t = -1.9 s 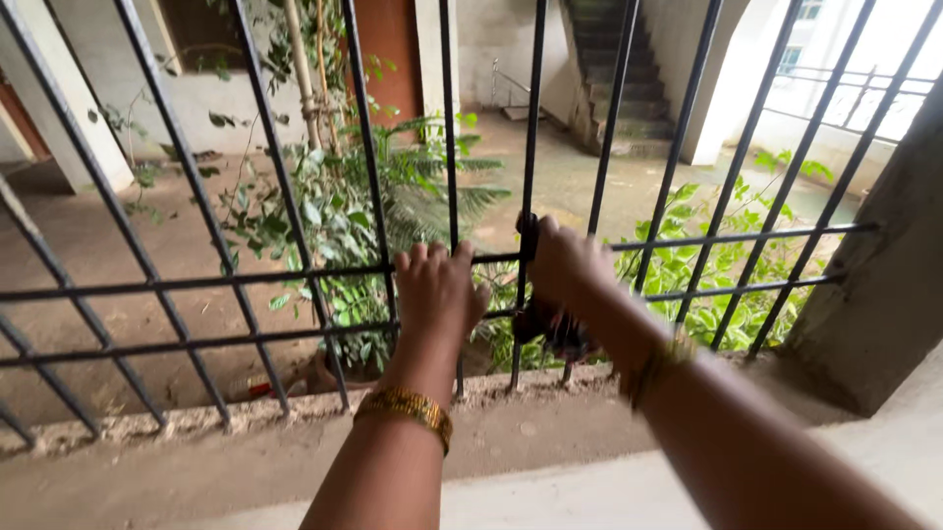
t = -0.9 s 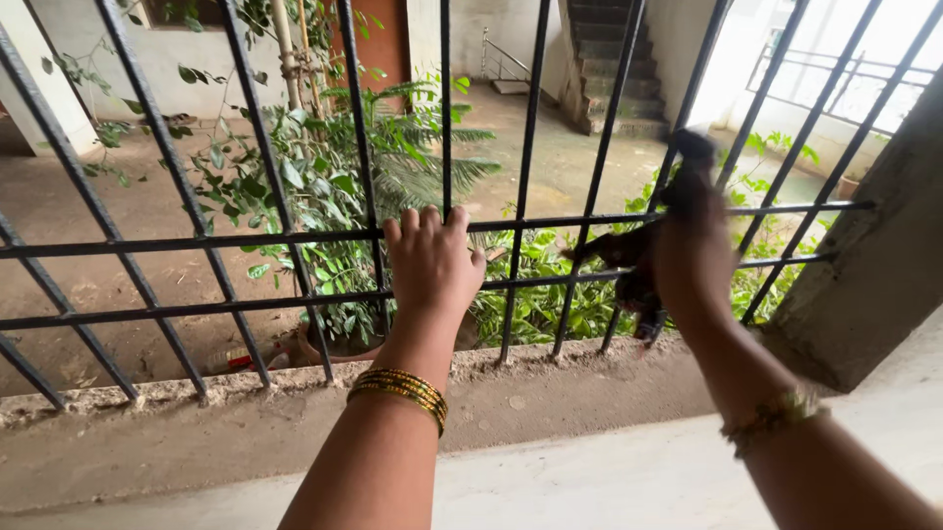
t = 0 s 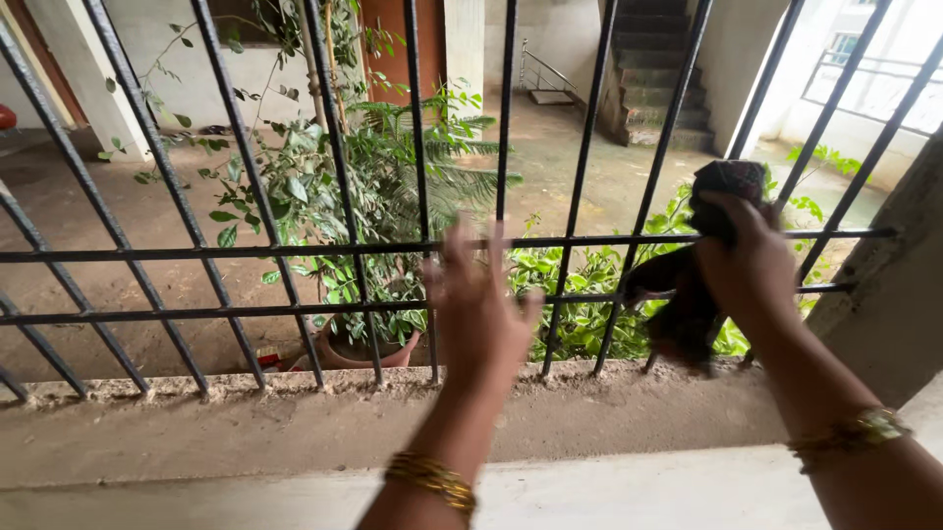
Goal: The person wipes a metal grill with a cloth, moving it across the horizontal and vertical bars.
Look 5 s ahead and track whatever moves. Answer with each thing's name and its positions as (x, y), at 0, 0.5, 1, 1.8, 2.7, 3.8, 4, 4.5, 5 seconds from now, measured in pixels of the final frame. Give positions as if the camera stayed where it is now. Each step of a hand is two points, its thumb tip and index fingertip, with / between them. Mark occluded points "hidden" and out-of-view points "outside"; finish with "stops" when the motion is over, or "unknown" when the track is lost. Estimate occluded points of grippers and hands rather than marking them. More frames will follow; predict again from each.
dark patterned cloth: (700, 265) (637, 283) (654, 292) (740, 257) (736, 289) (683, 246) (699, 170) (685, 235) (674, 205)
left hand: (533, 292)/(495, 226) (586, 282)/(566, 223) (572, 272)/(567, 229) (583, 274)/(571, 234) (585, 266)/(567, 230) (595, 125)/(563, 133) (577, 153)/(575, 196) (582, 187)/(573, 228) (576, 189)/(570, 228)
right hand: (700, 245)/(709, 199) (664, 262)/(645, 222) (651, 263)/(644, 239) (726, 252)/(725, 217) (699, 264)/(705, 244) (701, 200)/(694, 180) (711, 146)/(704, 131) (687, 189)/(698, 165) (694, 157)/(715, 137)

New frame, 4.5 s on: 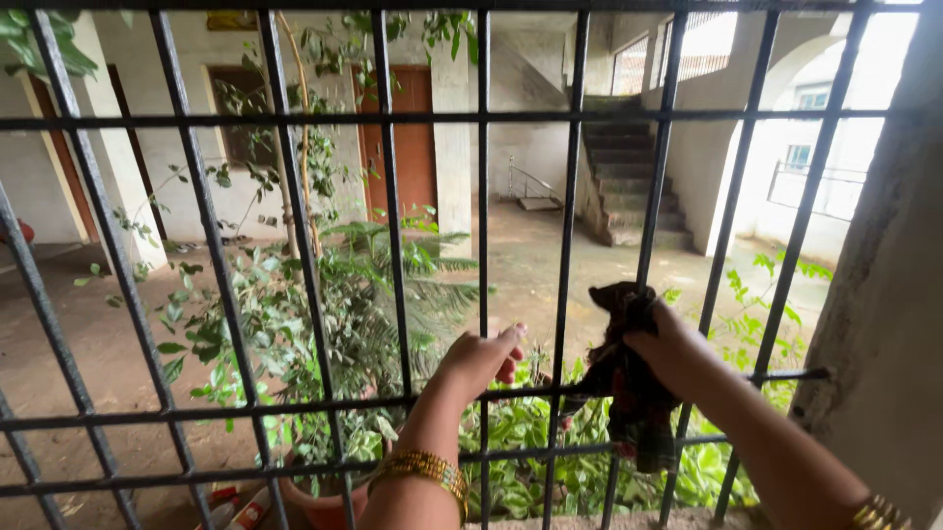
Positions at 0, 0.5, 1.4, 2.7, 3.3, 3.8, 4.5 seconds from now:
dark patterned cloth: (631, 375) (613, 348) (658, 373) (655, 403) stops
left hand: (521, 331)/(517, 369) (515, 334)/(514, 370) (530, 332)/(522, 384) (544, 346)/(516, 379) stops
right hand: (626, 331)/(636, 305) (624, 304)/(645, 282) (627, 347)/(626, 343) (632, 365)/(628, 352) (624, 366)/(631, 356) (626, 366)/(634, 362) (627, 365)/(636, 362)

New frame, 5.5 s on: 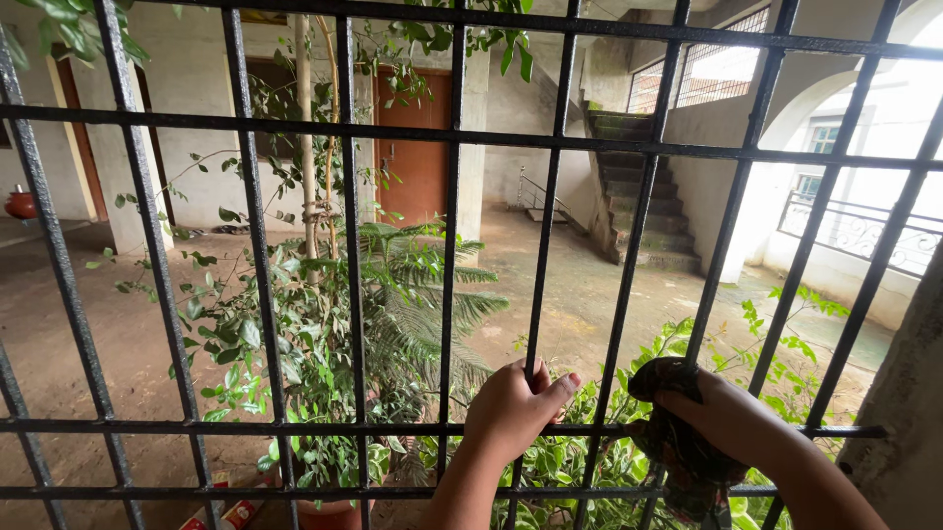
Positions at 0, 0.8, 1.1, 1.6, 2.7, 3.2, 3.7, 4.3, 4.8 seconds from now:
dark patterned cloth: (682, 439) (684, 423) (681, 432) (695, 385) (649, 400) (645, 412) (642, 395) (508, 406) (682, 419)
left hand: (577, 377)/(542, 410) (576, 375)/(540, 404) (580, 375)/(546, 399) (583, 373)/(548, 402) (567, 377)/(540, 365) (566, 370)/(538, 347) (526, 351)/(503, 331) (399, 378)/(374, 379) (584, 369)/(555, 365)
right hand: (658, 400)/(670, 396) (655, 384)/(645, 376) (656, 386)/(654, 379) (695, 331)/(704, 315) (658, 352)/(666, 351) (651, 377)/(666, 375) (612, 363)/(621, 374) (508, 391)/(510, 403) (669, 394)/(661, 388)

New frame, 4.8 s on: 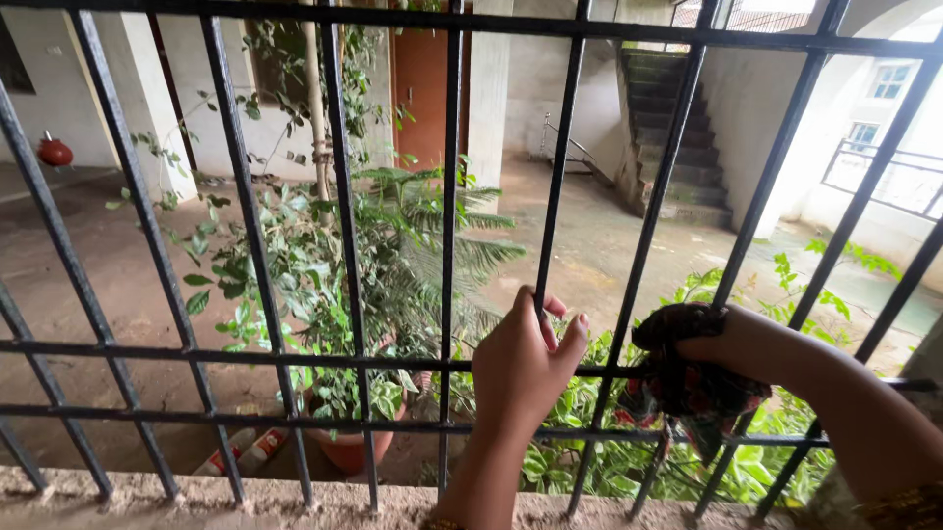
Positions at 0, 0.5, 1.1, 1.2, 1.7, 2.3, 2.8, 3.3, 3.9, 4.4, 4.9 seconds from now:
dark patterned cloth: (690, 380) (673, 382) (694, 306) (677, 358) (715, 220) (733, 163) (692, 315) (669, 370) (903, 218) (817, 359) (827, 319)
left hand: (584, 322)/(554, 317) (575, 324)/(546, 318) (579, 323)/(553, 325) (580, 322)/(556, 323) (579, 323)/(556, 326) (572, 319)/(553, 326) (581, 327)/(555, 333) (570, 314)/(546, 312) (748, 201)/(722, 113) (654, 166)/(646, 151) (646, 149)/(633, 140)
right hand: (678, 353)/(671, 347) (665, 353)/(659, 339) (730, 280)/(739, 263) (710, 329)/(716, 304) (758, 187)/(753, 181) (782, 130)/(771, 112) (721, 259)/(714, 251) (702, 343)/(710, 317) outside/(937, 184) (857, 325)/(861, 314) (868, 287)/(882, 274)

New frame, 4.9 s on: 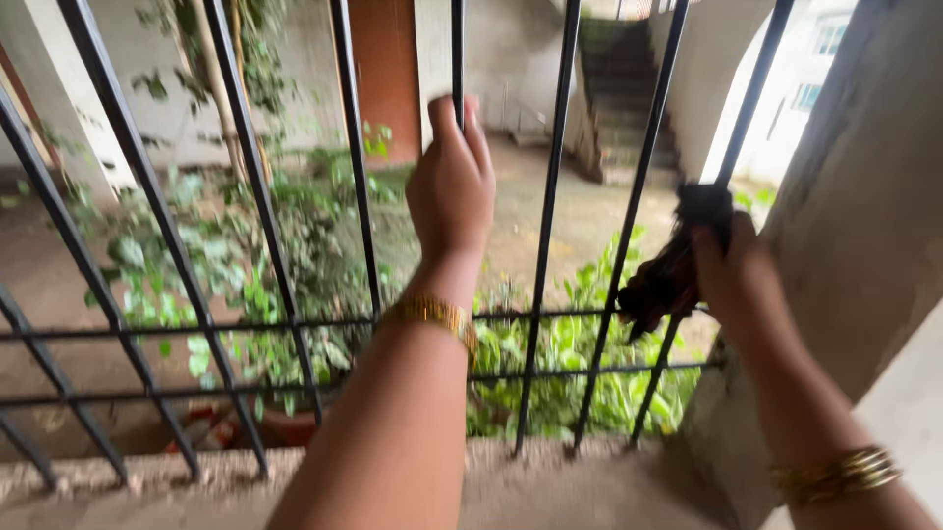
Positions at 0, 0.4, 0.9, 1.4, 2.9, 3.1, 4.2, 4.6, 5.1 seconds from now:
dark patterned cloth: (675, 262) (702, 222) (710, 154) (703, 188) (602, 193) (561, 180) (552, 257) (350, 210) (267, 150)
left hand: (471, 116)/(463, 109) (476, 136)/(465, 113) (474, 134)/(470, 125) (464, 128)/(461, 118) (470, 141)/(469, 129) (469, 156)/(468, 143) (461, 194)/(434, 156) (284, 149)/(286, 135) (197, 104)/(206, 90)
right hand: (702, 231)/(717, 218) (711, 192)/(710, 175) (741, 118)/(740, 108) (671, 202)/(712, 150) (599, 187)/(607, 161) (560, 110)/(576, 107) (552, 245)/(584, 208) (516, 177)/(533, 144) (466, 188)/(460, 235)

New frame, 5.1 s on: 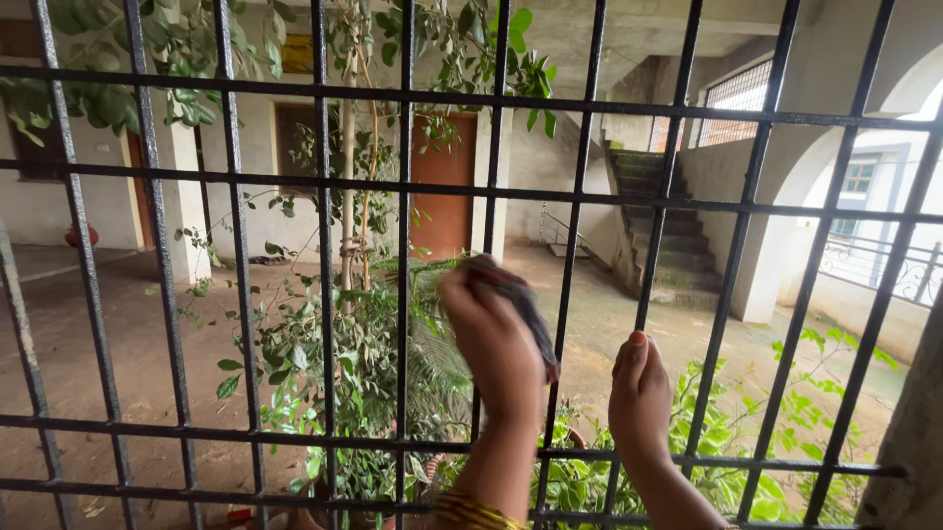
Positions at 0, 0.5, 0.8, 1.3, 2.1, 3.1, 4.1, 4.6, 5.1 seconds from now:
dark patterned cloth: (516, 309) (484, 229) (532, 315) (507, 335) (542, 423) (568, 378) (708, 293) (641, 273) (652, 348)
left hand: (474, 276)/(472, 263) (497, 232)/(463, 203) (500, 266)/(494, 267) (468, 274)/(487, 279) (520, 366)/(495, 357) (526, 326)/(496, 300) (538, 201)/(500, 157) (509, 223)/(501, 156) (506, 231)/(491, 162)
right hand: (639, 334)/(620, 371) (644, 337)/(626, 372) (641, 336)/(624, 373) (638, 337)/(621, 372) (569, 371)/(591, 367) (622, 321)/(611, 307) (725, 279)/(747, 290) (646, 265)/(678, 256) (675, 272)/(644, 279)

